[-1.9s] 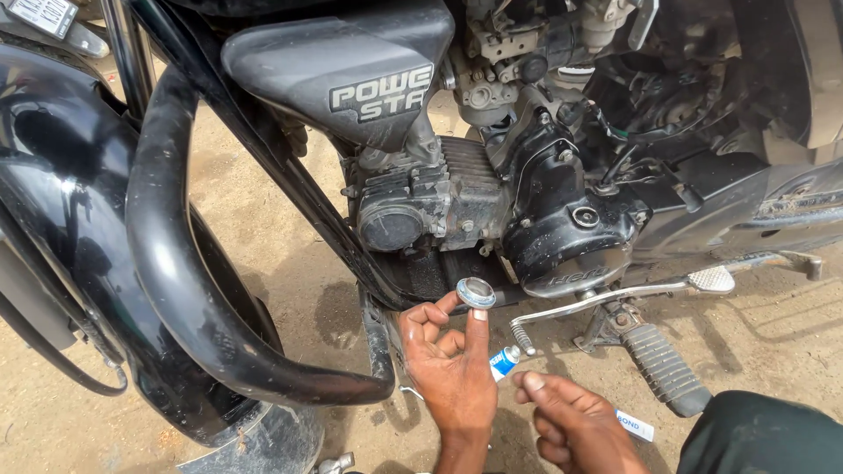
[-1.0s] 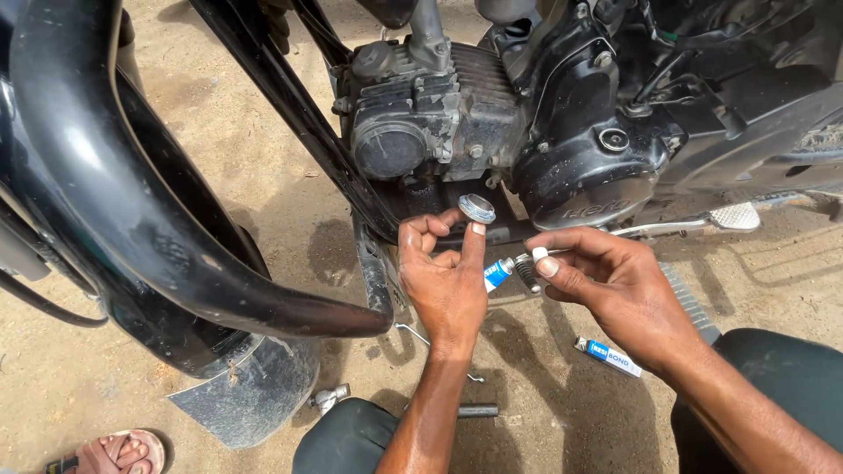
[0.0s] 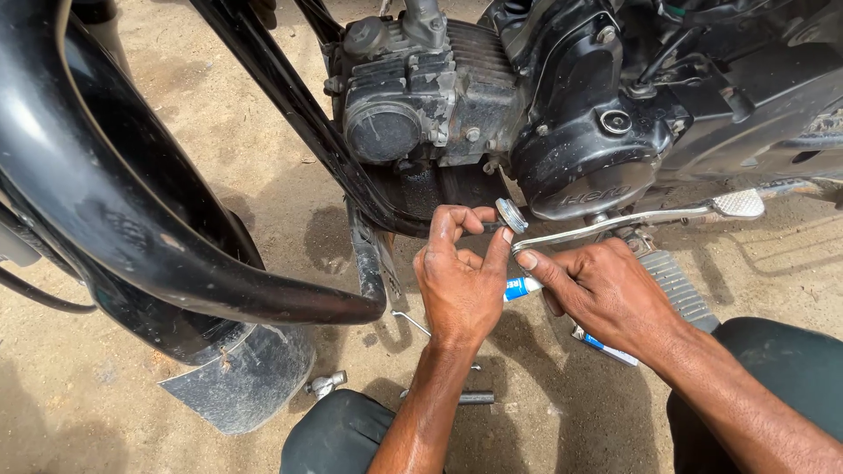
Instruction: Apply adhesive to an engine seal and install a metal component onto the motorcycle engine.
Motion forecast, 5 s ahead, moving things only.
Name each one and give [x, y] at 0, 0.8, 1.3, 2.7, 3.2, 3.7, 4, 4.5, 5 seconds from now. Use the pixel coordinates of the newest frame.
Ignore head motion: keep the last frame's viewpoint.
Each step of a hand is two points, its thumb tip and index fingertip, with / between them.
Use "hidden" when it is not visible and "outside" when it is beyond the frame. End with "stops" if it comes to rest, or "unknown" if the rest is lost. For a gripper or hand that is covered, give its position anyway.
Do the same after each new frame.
round silver metal cap: [511, 216] [502, 211] [506, 215] [493, 213] [504, 220] [505, 219] [499, 216] [492, 214] [500, 221]
small blue and white adhesive tube: [514, 290] [510, 292] [495, 356] stops
small white tube cap: [532, 283] [501, 315] [480, 337] stops
left hand: [507, 234]/[480, 228] [496, 228]/[469, 228] [503, 233]/[479, 212] [484, 230]/[482, 213] [494, 240]/[484, 219] [493, 234]/[491, 217] [489, 232]/[485, 215] [485, 231]/[477, 217] [494, 243]/[472, 224]
right hand: [532, 270]/[565, 317] [520, 278]/[547, 310] [505, 349]/[497, 264] [508, 303]/[513, 208] [513, 299]/[518, 204] [517, 294]/[520, 205] [514, 296]/[519, 209] [534, 294]/[530, 236] [540, 289]/[527, 218]

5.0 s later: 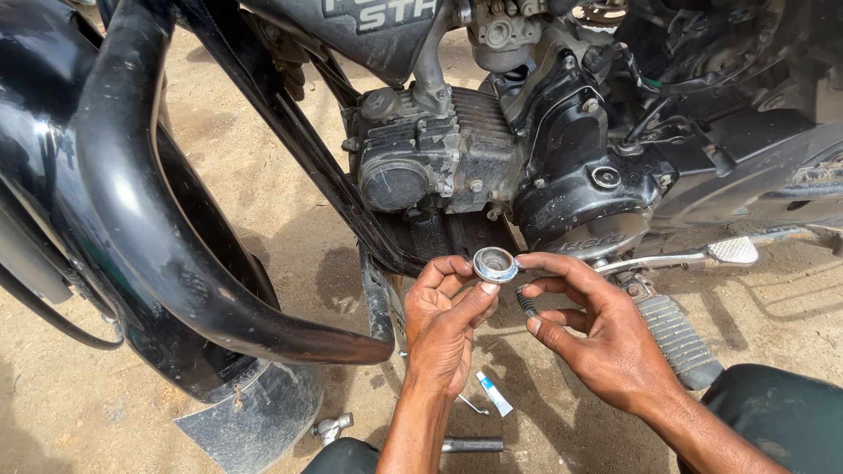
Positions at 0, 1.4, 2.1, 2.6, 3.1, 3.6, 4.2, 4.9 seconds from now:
left hand: [490, 284]/[470, 266] [489, 285]/[471, 272] [492, 286]/[463, 273] [497, 292]/[458, 278] [491, 288]/[449, 282] [496, 292]/[465, 287] [497, 292]/[461, 286] [485, 287]/[481, 273]
right hand: [535, 329]/[520, 261] [530, 331]/[515, 263] [531, 328]/[516, 261] [527, 334]/[514, 261] [521, 341]/[504, 263] [542, 325]/[529, 253] [532, 335]/[521, 275] [534, 332]/[521, 267]

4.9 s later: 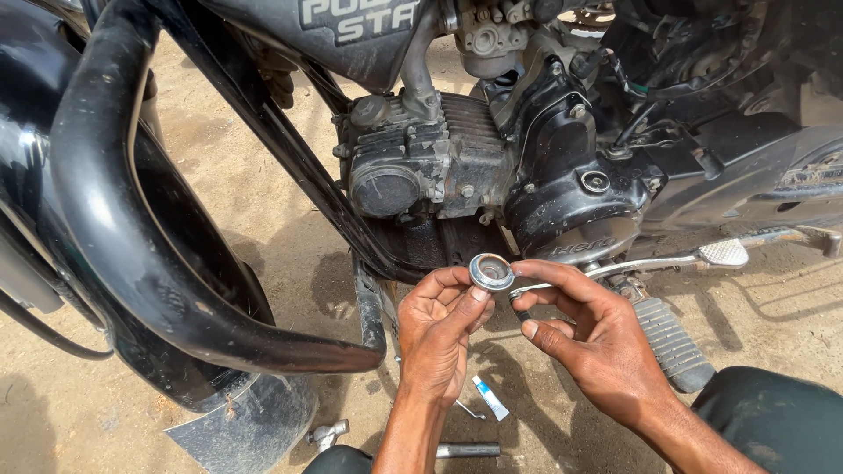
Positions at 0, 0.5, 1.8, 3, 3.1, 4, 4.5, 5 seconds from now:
round silver metal cap: [491, 273] [481, 267] [480, 270] [474, 270] [479, 270] [526, 295] [528, 300] [527, 305]
left hand: [480, 290]/[476, 275] [474, 287]/[451, 291] [478, 292]/[453, 298] [476, 293]/[455, 304] [478, 292]/[456, 305] [516, 314]/[507, 318] [517, 320]/[513, 321] [517, 322]/[514, 305]
right hand: [530, 335]/[516, 269] [520, 344]/[508, 279] [545, 326]/[521, 254] [526, 354]/[496, 278] [529, 346]/[487, 282] [562, 315]/[540, 273] [567, 314]/[540, 283] [572, 314]/[542, 284]

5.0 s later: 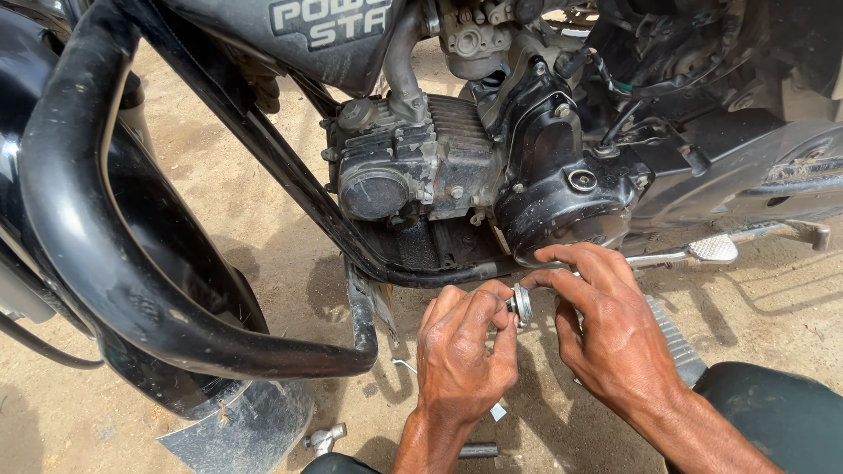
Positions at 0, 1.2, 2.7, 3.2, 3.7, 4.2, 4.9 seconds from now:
round silver metal cap: [520, 304] [520, 303] [492, 292] [511, 294] [516, 309] [502, 302] [486, 304]
left hand: [511, 321]/[508, 305] [508, 314]/[493, 308] [475, 295]/[464, 274] [501, 304]/[494, 281] [501, 311]/[513, 293] [478, 310]/[513, 286] [460, 308]/[499, 288]
right hand: [566, 312]/[535, 283] [560, 311]/[530, 281] [535, 331]/[494, 277] [554, 316]/[514, 263] [550, 313]/[527, 280] [566, 311]/[527, 276] [558, 315]/[517, 278]

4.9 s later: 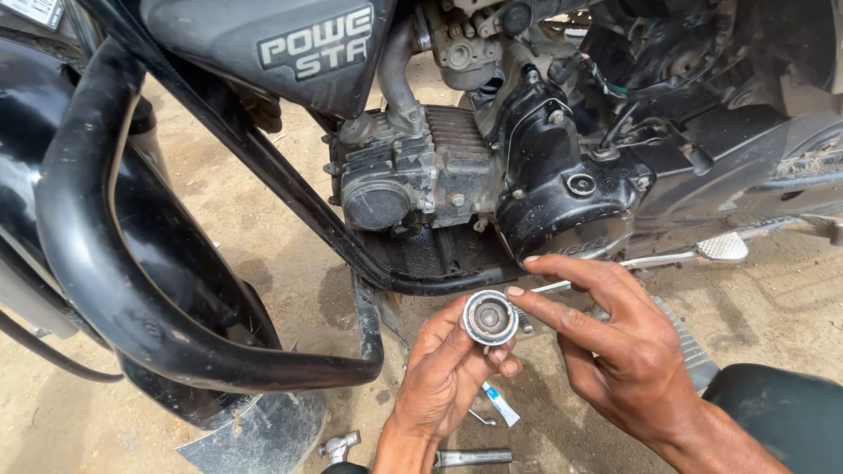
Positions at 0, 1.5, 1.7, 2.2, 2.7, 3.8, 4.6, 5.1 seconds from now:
round silver metal cap: [490, 317] [481, 305] [479, 313] [504, 325] [514, 330] [535, 375] [508, 324] [476, 308]
left hand: [464, 322]/[503, 301] [453, 311]/[485, 296] [458, 316]/[481, 298] [495, 340]/[489, 306] [498, 341]/[499, 308] [503, 357]/[537, 348] [501, 328]/[496, 310] [453, 314]/[461, 302]
right hand: [563, 328]/[519, 292] [549, 358]/[505, 287] [556, 353]/[511, 292] [553, 324]/[534, 284] [546, 330]/[526, 301] [568, 337]/[518, 326] [556, 350]/[497, 310] [549, 359]/[487, 325]

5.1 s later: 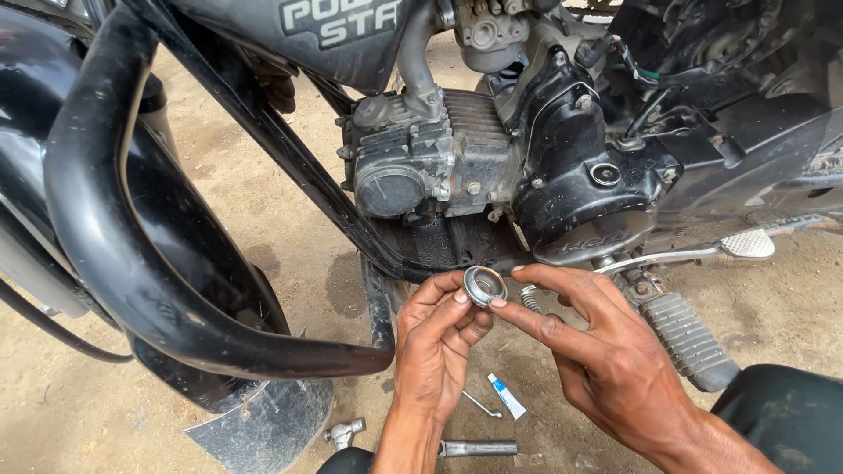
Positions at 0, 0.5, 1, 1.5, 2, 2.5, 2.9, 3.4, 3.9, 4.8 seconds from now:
round silver metal cap: [485, 287] [492, 301] [500, 310] [514, 319] [510, 318] [502, 312] [495, 315] [498, 326] [468, 280] [265, 404]
left hand: [462, 292]/[469, 280] [470, 308]/[478, 280] [478, 311]/[487, 287] [491, 313]/[505, 295] [487, 318]/[498, 293] [479, 318]/[490, 289] [473, 320]/[482, 291] [476, 327]/[490, 302] [454, 295]/[454, 271] [270, 440]/[242, 370]
right hand: [558, 338]/[498, 302] [578, 316]/[540, 278] [548, 336]/[537, 287] [550, 335]/[540, 298] [543, 339]/[528, 301] [547, 336]/[527, 285] [576, 322]/[523, 289] [577, 327]/[523, 302] [532, 359]/[508, 281] [584, 300]/[560, 256]

